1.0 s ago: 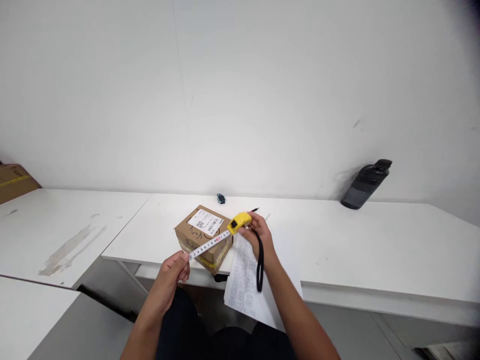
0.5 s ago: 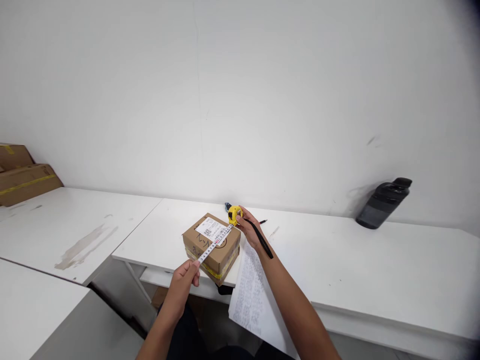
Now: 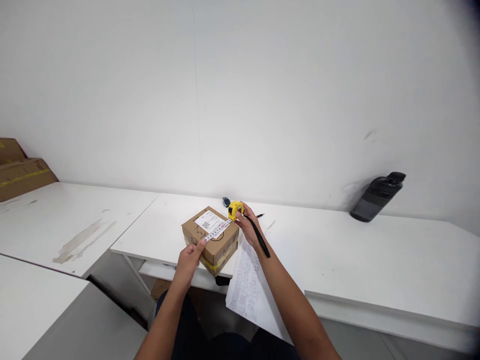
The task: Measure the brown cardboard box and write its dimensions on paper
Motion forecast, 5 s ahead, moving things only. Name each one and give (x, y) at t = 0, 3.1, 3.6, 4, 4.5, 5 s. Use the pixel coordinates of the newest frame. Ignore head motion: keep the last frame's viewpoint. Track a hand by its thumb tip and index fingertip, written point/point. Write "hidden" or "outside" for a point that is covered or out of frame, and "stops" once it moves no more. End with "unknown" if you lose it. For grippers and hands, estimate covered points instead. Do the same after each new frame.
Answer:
yellow tape measure: (235, 210) (260, 345) (243, 297) (253, 269) (260, 245) (258, 247)
red and black pen: (258, 216) (258, 216) (258, 216) (254, 217) (282, 227) (278, 228)
right hand: (238, 213)/(240, 203) outside/(259, 342) (259, 309)/(247, 275) (260, 215)/(255, 210) (276, 217)/(271, 225) (269, 222)/(273, 232)

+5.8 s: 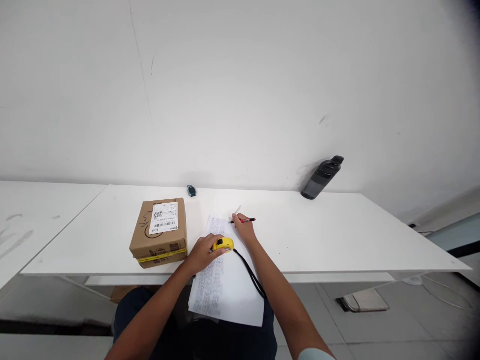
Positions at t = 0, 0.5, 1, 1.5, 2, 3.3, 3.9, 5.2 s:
brown cardboard box: (160, 232) (160, 232) (160, 232) (160, 232) (160, 232) (160, 232) (160, 232) (156, 246)
yellow tape measure: (223, 244) (222, 243) (222, 244) (222, 244) (228, 285) (243, 227) (194, 230) (174, 271)
red and black pen: (243, 221) (245, 220) (245, 221) (247, 220) (232, 228) (216, 234) stops
left hand: (225, 249)/(226, 239) (225, 248)/(225, 239) (224, 248)/(224, 238) (224, 248)/(224, 238) (225, 290)/(228, 273) (61, 253)/(56, 271) (138, 238)/(127, 251) (176, 213)/(175, 215)
right hand: (234, 215)/(236, 224) (236, 215)/(239, 224) (237, 215)/(240, 224) (239, 215)/(240, 224) (234, 224)/(228, 219) (244, 233)/(249, 215) (193, 237)/(196, 217) (169, 270)/(173, 261)

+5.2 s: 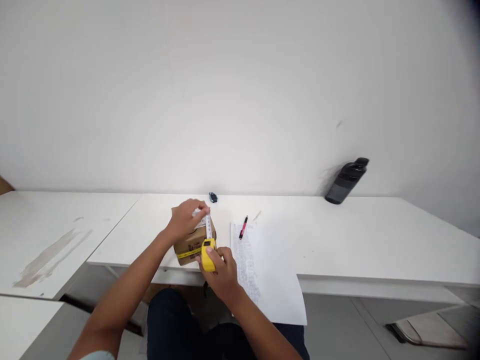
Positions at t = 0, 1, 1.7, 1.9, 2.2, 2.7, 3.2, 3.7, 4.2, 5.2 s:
brown cardboard box: (192, 236) (191, 234) (191, 234) (191, 234) (191, 234) (191, 234) (191, 234) (191, 234) (192, 230) (199, 228)
yellow tape measure: (209, 255) (219, 260) (219, 285) (219, 289) (228, 287) (263, 210) (199, 218) (217, 234) (201, 235) (190, 216)
red and black pen: (243, 227) (243, 227) (243, 227) (243, 227) (243, 227) (243, 227) (243, 227) (243, 227) (243, 227) (254, 219)
left hand: (207, 208)/(206, 211) (142, 252)/(158, 243) (212, 253)/(204, 263) (206, 250)/(204, 261) (174, 193)/(170, 208) (142, 228)/(136, 241) (182, 223)/(171, 233) (172, 207)/(166, 218) (194, 200)/(192, 205) (195, 197)/(189, 205)
right hand: (205, 255)/(209, 243) (214, 266)/(229, 247) (216, 291)/(227, 274) (215, 295)/(228, 272) (221, 295)/(239, 276) (265, 215)/(269, 203) (202, 224)/(203, 208) (216, 242)/(218, 224) (196, 239)/(196, 222) (254, 219)/(252, 216)

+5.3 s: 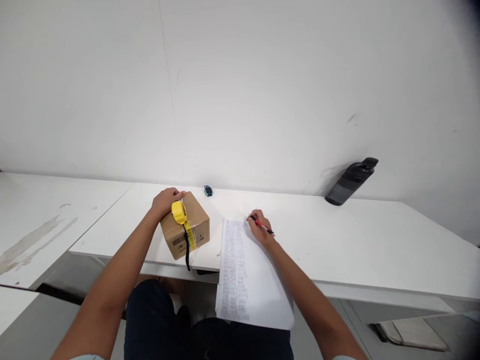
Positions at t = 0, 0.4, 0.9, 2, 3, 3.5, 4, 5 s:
red and black pen: (261, 225) (259, 221) (259, 220) (260, 219) (253, 215) (208, 197) (274, 231) (240, 237)
right hand: (251, 219)/(249, 218) (248, 221)/(246, 227) (248, 222)/(246, 227) (250, 220)/(250, 227) (244, 210)/(240, 213) (217, 199)/(211, 189) (268, 216)/(270, 207) unknown

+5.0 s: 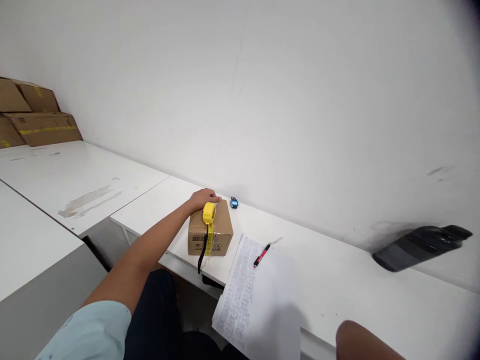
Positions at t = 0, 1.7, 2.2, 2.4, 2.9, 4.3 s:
red and black pen: (262, 255) (269, 251) (263, 247) (262, 245) (260, 237) (266, 236)
left hand: (222, 199)/(215, 202) (226, 193)/(218, 195) (223, 192)/(220, 192) (222, 192)/(217, 193) (224, 192)/(217, 198) (225, 193)/(218, 198)

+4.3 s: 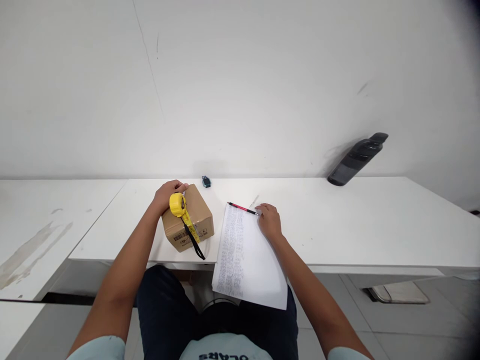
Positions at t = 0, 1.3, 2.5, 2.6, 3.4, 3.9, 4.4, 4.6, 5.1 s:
yellow tape measure: (177, 204) (178, 203) (179, 204) (178, 206) (191, 207) (212, 262) (254, 202) (237, 198) (219, 208)
red and black pen: (242, 208) (256, 203) (256, 220) (254, 226) (261, 220) (269, 260) stops
left hand: (188, 186)/(183, 193) (188, 186)/(183, 193) (187, 188)/(183, 194) (187, 188)/(183, 195) (189, 180)/(187, 179) (220, 231)/(217, 223) (122, 250)/(116, 244) (130, 251)/(128, 247) (166, 227)/(157, 243)
right hand: (265, 216)/(255, 209) (273, 201)/(285, 186) (254, 225)/(262, 208) (254, 226)/(258, 212) (259, 220)/(268, 206) (199, 283)/(220, 224) (254, 200)/(254, 192) (236, 195)/(237, 187) (217, 212)/(221, 199)

